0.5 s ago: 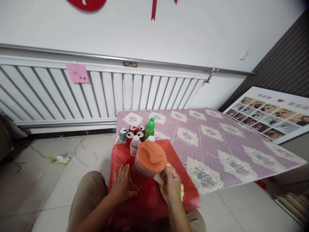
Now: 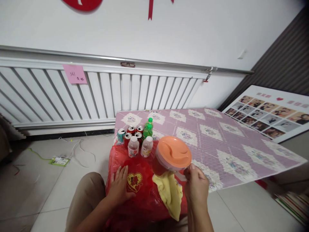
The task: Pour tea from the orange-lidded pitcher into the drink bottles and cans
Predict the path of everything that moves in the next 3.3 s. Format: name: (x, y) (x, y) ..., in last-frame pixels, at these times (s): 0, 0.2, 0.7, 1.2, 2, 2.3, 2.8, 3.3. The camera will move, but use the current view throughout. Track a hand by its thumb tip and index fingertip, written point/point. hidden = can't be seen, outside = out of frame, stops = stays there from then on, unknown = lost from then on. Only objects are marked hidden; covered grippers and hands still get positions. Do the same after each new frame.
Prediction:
orange-lidded pitcher: (170, 157) (172, 151) (165, 149) stops
small clear bottle with yellow label: (147, 148) (147, 148) (147, 148) (148, 147) (144, 160) (136, 174) (139, 173) (139, 172)
white bottle cap: (149, 139) (149, 139) (149, 139) hidden hidden hidden (141, 167) (141, 166)
right hand: (190, 164)/(189, 176) (188, 157)/(187, 168) (177, 153)/(176, 161) (176, 153)/(175, 161) (176, 153)/(174, 159) (179, 157)/(182, 155) (141, 170)/(146, 159) (139, 169)/(143, 164)

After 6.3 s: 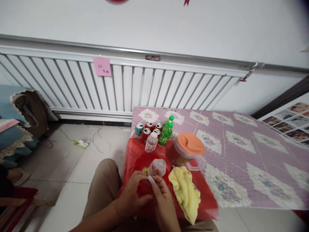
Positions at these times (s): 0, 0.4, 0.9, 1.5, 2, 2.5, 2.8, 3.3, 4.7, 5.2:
white bottle cap: (151, 180) (143, 181) (136, 152) stops
yellow cloth: (185, 191) (185, 191) (185, 191) (185, 191) (185, 191) (185, 191) (185, 191) (183, 188) (176, 189) (177, 193)
left hand: (149, 194)/(149, 181) (141, 187)/(144, 177) (135, 155)/(138, 150) (146, 163)/(147, 150) (156, 174)/(156, 156) stops
right hand: (152, 181)/(150, 179) (142, 182)/(142, 177) (135, 195)/(134, 189) (136, 202)/(133, 195) (142, 207)/(139, 198) (145, 215)/(142, 206) (146, 222)/(145, 213) (188, 200)/(190, 190) (175, 189)/(178, 179) (199, 180)/(202, 175)

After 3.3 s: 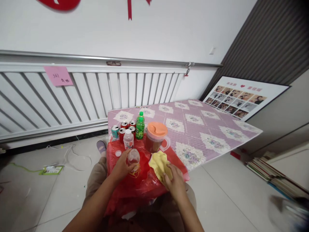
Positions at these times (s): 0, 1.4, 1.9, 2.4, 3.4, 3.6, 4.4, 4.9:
orange-lidded pitcher: (155, 137) (155, 137) (155, 137) (156, 136) (161, 130) (164, 132) (157, 154) (157, 155)
yellow cloth: (160, 166) (157, 170) (160, 174) stops
right hand: (164, 172)/(165, 165) (155, 170)/(157, 160) (169, 154)/(171, 150) (166, 138)/(165, 142) (171, 125)/(174, 133) (176, 126)/(180, 135) (169, 144)/(176, 153) (167, 145)/(174, 154)

